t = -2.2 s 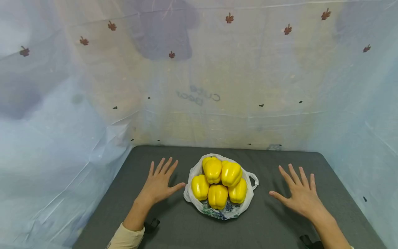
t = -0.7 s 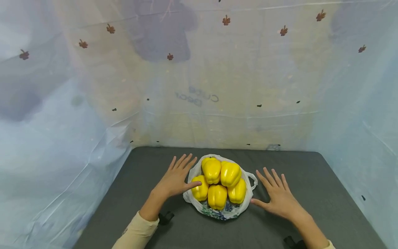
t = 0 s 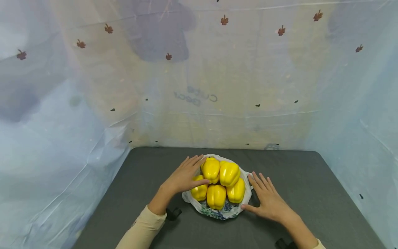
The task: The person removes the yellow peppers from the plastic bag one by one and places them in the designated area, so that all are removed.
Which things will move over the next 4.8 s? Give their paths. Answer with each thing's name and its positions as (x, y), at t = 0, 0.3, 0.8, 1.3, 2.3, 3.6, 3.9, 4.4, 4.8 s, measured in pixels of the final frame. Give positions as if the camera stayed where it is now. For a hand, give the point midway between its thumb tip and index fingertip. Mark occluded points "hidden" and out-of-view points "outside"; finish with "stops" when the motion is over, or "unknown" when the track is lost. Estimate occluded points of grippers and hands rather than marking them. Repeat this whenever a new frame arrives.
yellow bell pepper: (211, 171) (211, 171) (211, 171) (211, 171) (198, 163) (183, 161) stops
left hand: (205, 170) (207, 170) (207, 171) (207, 171) (193, 163) (179, 161) (179, 162) unknown

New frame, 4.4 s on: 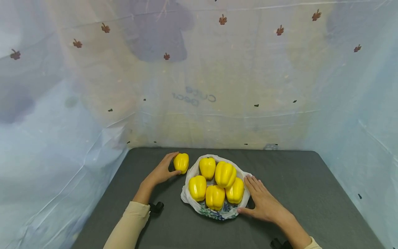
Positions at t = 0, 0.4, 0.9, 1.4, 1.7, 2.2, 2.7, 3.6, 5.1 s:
yellow bell pepper: (225, 175) (225, 175) (225, 175) (225, 175) (225, 175) (225, 175) (226, 175) (225, 174) (194, 162)

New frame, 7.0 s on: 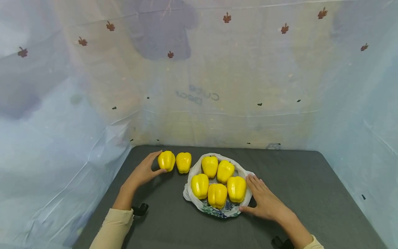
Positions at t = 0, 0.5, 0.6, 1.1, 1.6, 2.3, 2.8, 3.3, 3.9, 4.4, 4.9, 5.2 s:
left hand: (161, 162) (162, 162) (162, 163) (163, 162) (162, 162) (172, 163) (183, 171) (192, 180) (197, 186) stops

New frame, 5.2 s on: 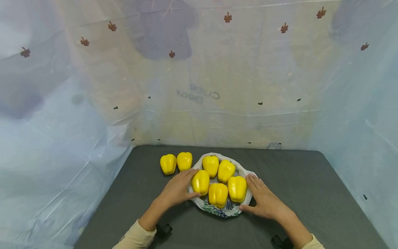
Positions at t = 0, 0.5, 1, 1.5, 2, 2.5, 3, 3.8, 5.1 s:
yellow bell pepper: (201, 183) (197, 178) (189, 172) (177, 166) (168, 162) (159, 160) (152, 160) (151, 165) (153, 164)
left hand: (197, 183) (193, 179) (185, 174) (173, 167) (163, 163) (154, 161) (147, 161) (146, 166) (148, 165)

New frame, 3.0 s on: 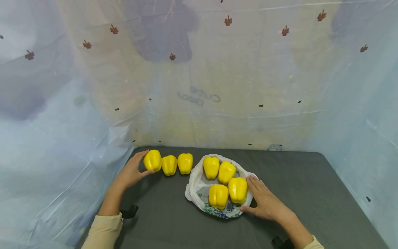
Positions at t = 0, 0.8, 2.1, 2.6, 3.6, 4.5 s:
left hand: (148, 162) (147, 167) (149, 166) (148, 166) (171, 170) (199, 184)

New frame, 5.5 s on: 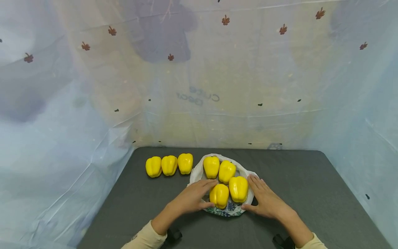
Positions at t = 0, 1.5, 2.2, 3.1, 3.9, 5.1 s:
yellow bell pepper: (220, 196) (219, 196) (219, 196) (205, 184) (190, 177) (180, 179)
left hand: (214, 195) (215, 196) (215, 195) (200, 184) (185, 178) (175, 179)

